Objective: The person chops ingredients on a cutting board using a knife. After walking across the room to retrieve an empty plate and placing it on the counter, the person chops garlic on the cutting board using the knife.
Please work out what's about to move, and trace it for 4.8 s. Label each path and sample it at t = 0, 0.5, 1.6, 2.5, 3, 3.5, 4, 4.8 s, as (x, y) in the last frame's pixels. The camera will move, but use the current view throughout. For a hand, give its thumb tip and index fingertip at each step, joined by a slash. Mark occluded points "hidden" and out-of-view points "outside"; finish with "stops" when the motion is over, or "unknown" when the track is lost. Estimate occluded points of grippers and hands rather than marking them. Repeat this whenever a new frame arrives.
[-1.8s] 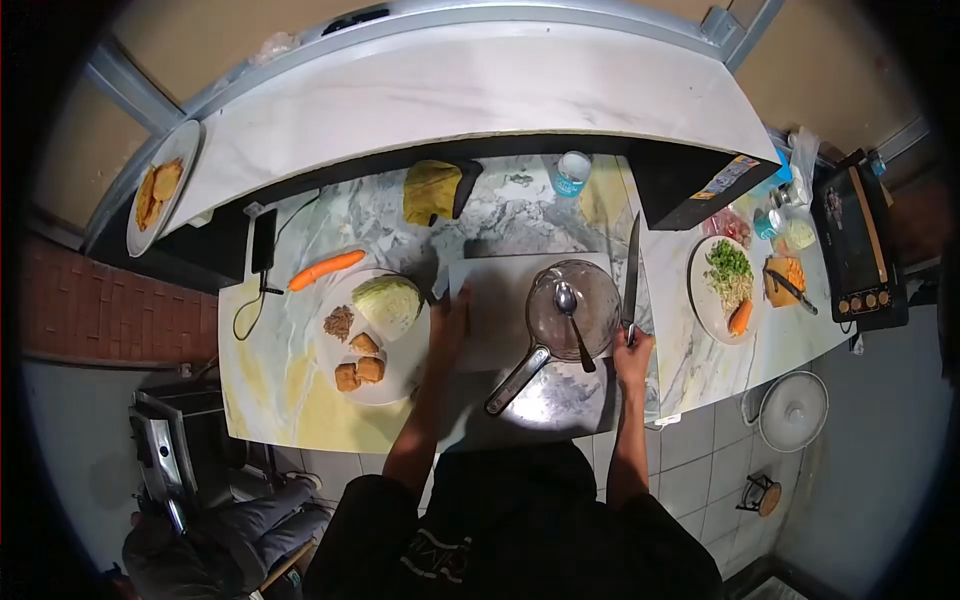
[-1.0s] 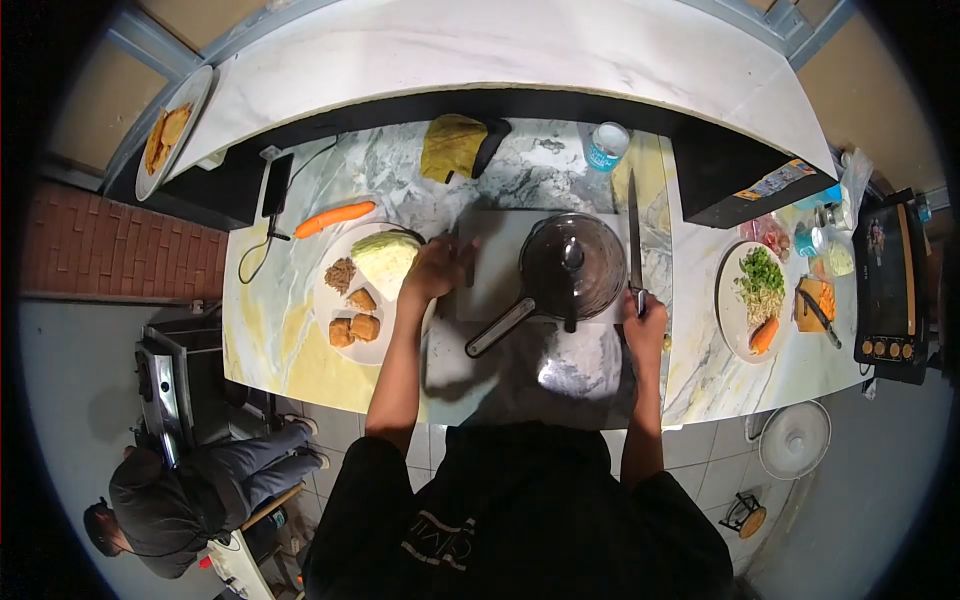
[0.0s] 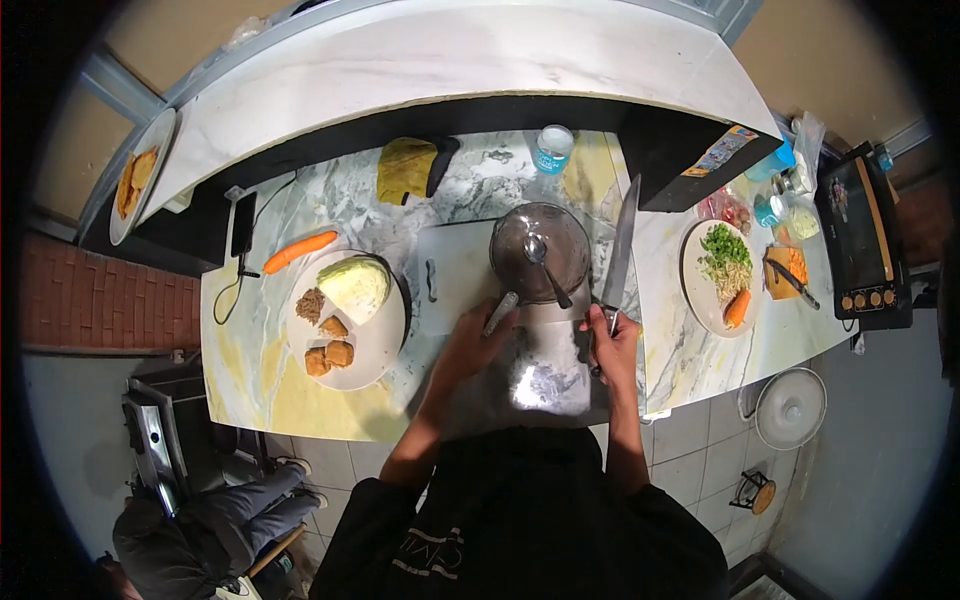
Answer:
metal saucepan with a spoon inside: (538, 255) (490, 183) (502, 150) stops
large kitchen knife with black handle: (618, 265) (611, 266) (570, 280) (555, 270) stops
left hand: (514, 316)/(504, 313) (465, 248)/(456, 242) (513, 291)/(495, 247) (524, 336)/(501, 250) (426, 314)/(419, 303) (357, 336)/(317, 265) (357, 323)/(319, 261) (336, 321)/(316, 273)
right hand: (595, 304)/(587, 323) (591, 312)/(585, 324) (571, 316)/(574, 330) (554, 316)/(569, 310) stops

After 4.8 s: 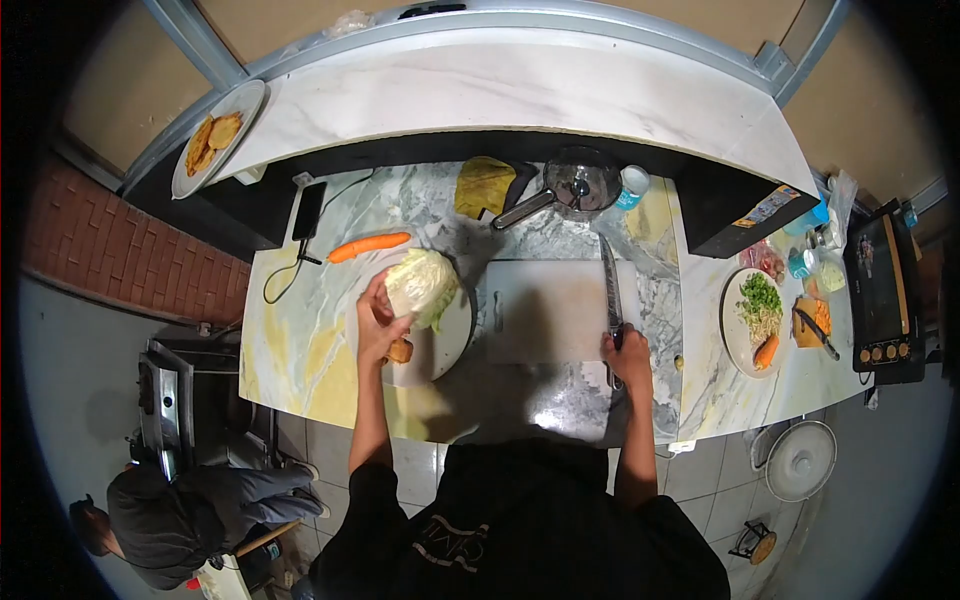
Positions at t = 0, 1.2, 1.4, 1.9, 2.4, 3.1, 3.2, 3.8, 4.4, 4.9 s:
large kitchen knife with black handle: (612, 300) (612, 303) (614, 303) (618, 302) (617, 301) (621, 302) (622, 300) (622, 304) (617, 302) (578, 314)
large cabbage wedge: (422, 286) (547, 325) (551, 328) (556, 324) (551, 320) (560, 312) (562, 312) (535, 309) (551, 309) (555, 314)
left hand: (414, 316)/(394, 268) (576, 302)/(561, 304) (577, 312)/(550, 288) (574, 316)/(549, 287) (561, 299)/(527, 276) (572, 288)/(547, 269) (575, 289)/(552, 272) (540, 269)/(527, 276) (565, 289)/(528, 282) (566, 300)/(550, 287)
right hand: (608, 336)/(619, 337) (607, 339)/(622, 331) (607, 341)/(621, 334) (611, 339)/(623, 334) (610, 339)/(623, 334) (621, 338)/(628, 338) (622, 339)/(628, 339) (617, 340)/(627, 338) (625, 336)/(615, 358) (582, 347)/(579, 362)

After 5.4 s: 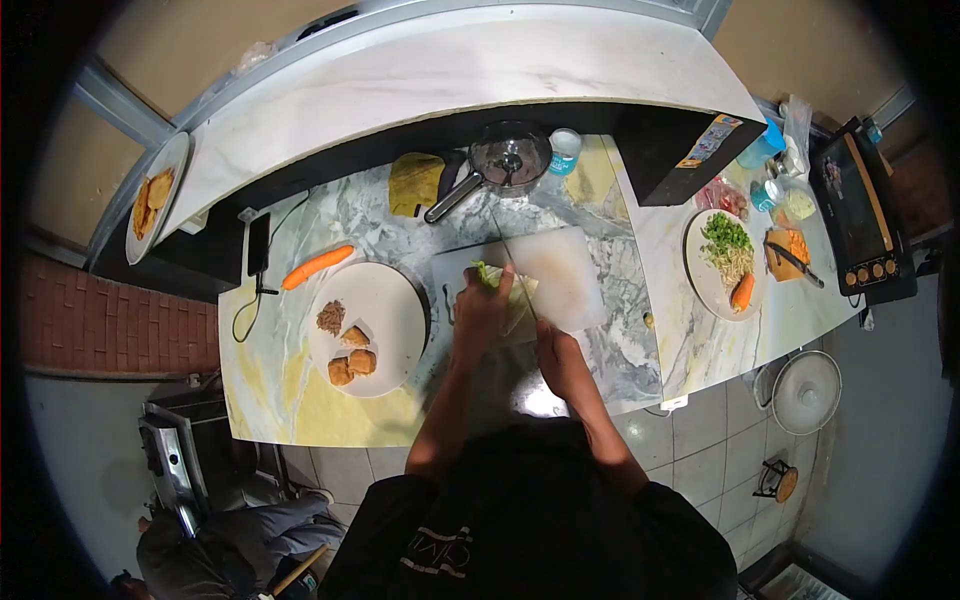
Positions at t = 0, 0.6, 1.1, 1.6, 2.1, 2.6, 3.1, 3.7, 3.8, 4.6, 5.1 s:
left hand: (512, 272)/(483, 274) (507, 270)/(477, 278) (505, 275)/(476, 278) (504, 288)/(506, 265) (506, 274)/(473, 280) (501, 270)/(474, 284) (496, 268)/(471, 283) (493, 273)/(469, 286) (498, 278)/(472, 286) (548, 230)/(546, 216) (556, 235)/(558, 208)

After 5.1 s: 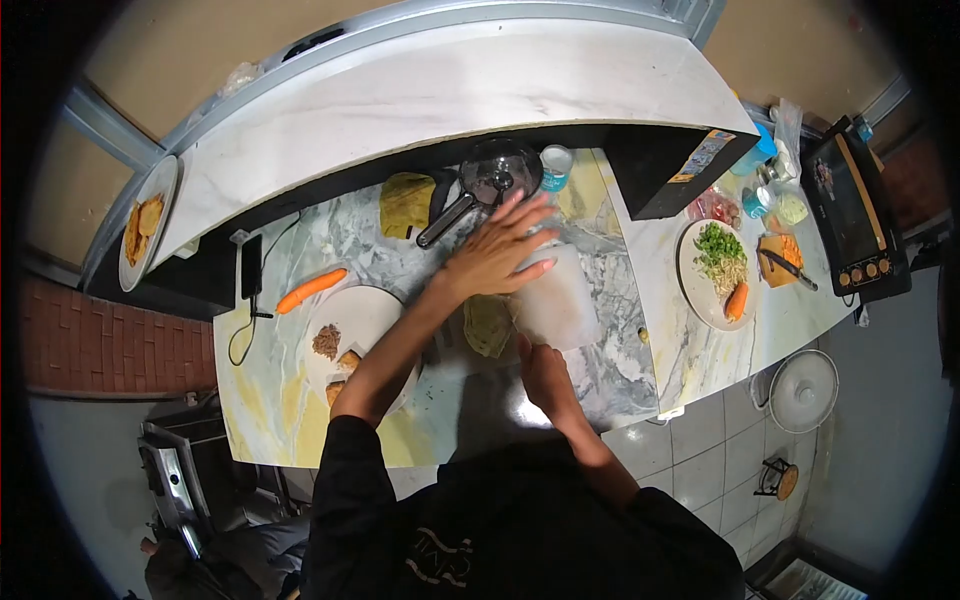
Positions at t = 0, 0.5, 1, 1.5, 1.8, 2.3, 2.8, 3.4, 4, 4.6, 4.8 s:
left hand: (550, 260)/(551, 231) (544, 261)/(550, 228) (569, 258)/(572, 212) (562, 270)/(566, 219) (563, 272)/(569, 216) unknown

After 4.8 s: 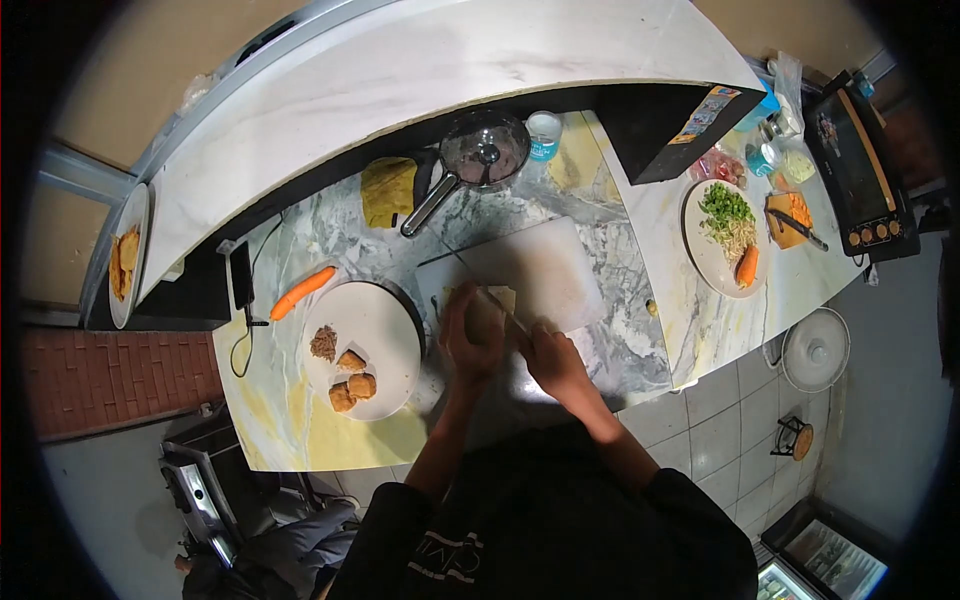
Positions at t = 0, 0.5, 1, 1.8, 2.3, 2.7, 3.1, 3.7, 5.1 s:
large kitchen knife with black handle: (497, 303) (512, 300) (514, 294) (508, 291) (526, 291) (527, 292) (515, 291) (516, 290) (525, 284)
large cabbage wedge: (480, 313) (486, 306) (491, 304) (482, 300) (485, 305) (482, 307) (482, 306) (462, 303) (462, 280)
left hand: (490, 312)/(477, 289) (503, 298)/(498, 284) (509, 295)/(500, 277) (499, 287)/(491, 273) (483, 297)/(474, 274) (493, 304)/(447, 278) (508, 321)/(452, 285) (473, 311)/(442, 277) (489, 313)/(435, 253)
right hand: (522, 339)/(531, 338) (528, 334)/(538, 325) (528, 331)/(540, 331) (527, 332)/(528, 326) (535, 337)/(540, 331) (542, 335)/(550, 331) (537, 335)/(544, 328) (539, 334)/(547, 328) (545, 332)/(550, 333)

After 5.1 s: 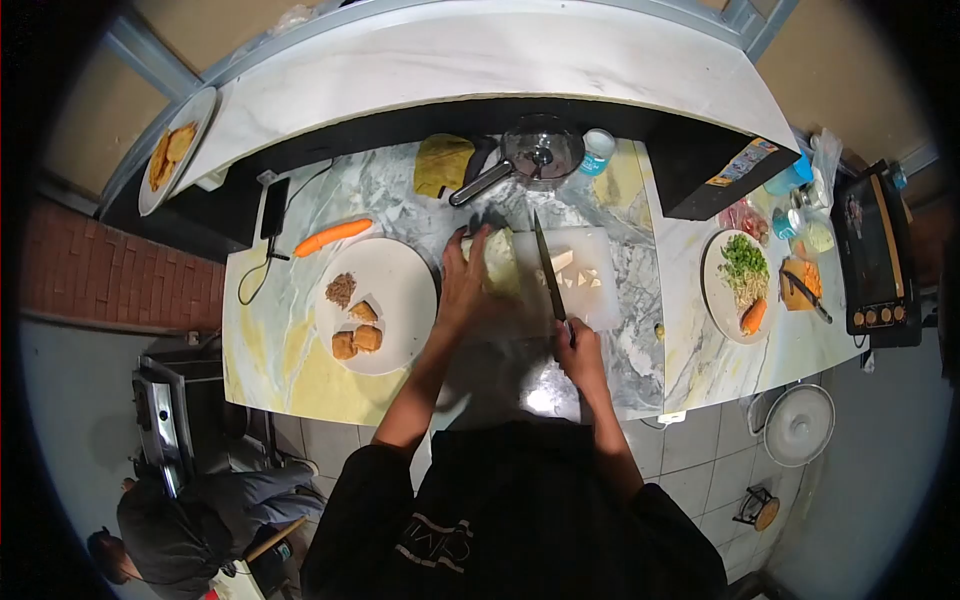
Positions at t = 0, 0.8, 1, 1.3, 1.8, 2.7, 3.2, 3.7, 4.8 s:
large kitchen knife with black handle: (550, 279) (545, 282) (535, 280) (535, 279) (551, 279) (603, 284) (594, 284) (559, 290) (590, 289)
large cabbage wedge: (494, 261) (455, 271) (408, 270) (400, 280) stops
small pale cabbage core chunk: (562, 261) (562, 261) (562, 261) (562, 261) (562, 261) (554, 256) (500, 246) (501, 279) hidden
left hand: (512, 296)/(479, 225) (464, 303)/(429, 242) (416, 303)/(383, 245) (405, 313)/(379, 253) (421, 311)/(389, 239) (550, 270)/(547, 244) (504, 264)/(498, 240) (501, 296)/(496, 273) (544, 286)/(545, 258)
right hand: (559, 327)/(562, 331) (555, 324)/(558, 328) (546, 322)/(551, 328) (546, 321)/(549, 327) (561, 322)/(566, 333) (603, 319)/(608, 334) (590, 320)/(594, 336) (564, 330)/(567, 334) (588, 328)/(594, 338)

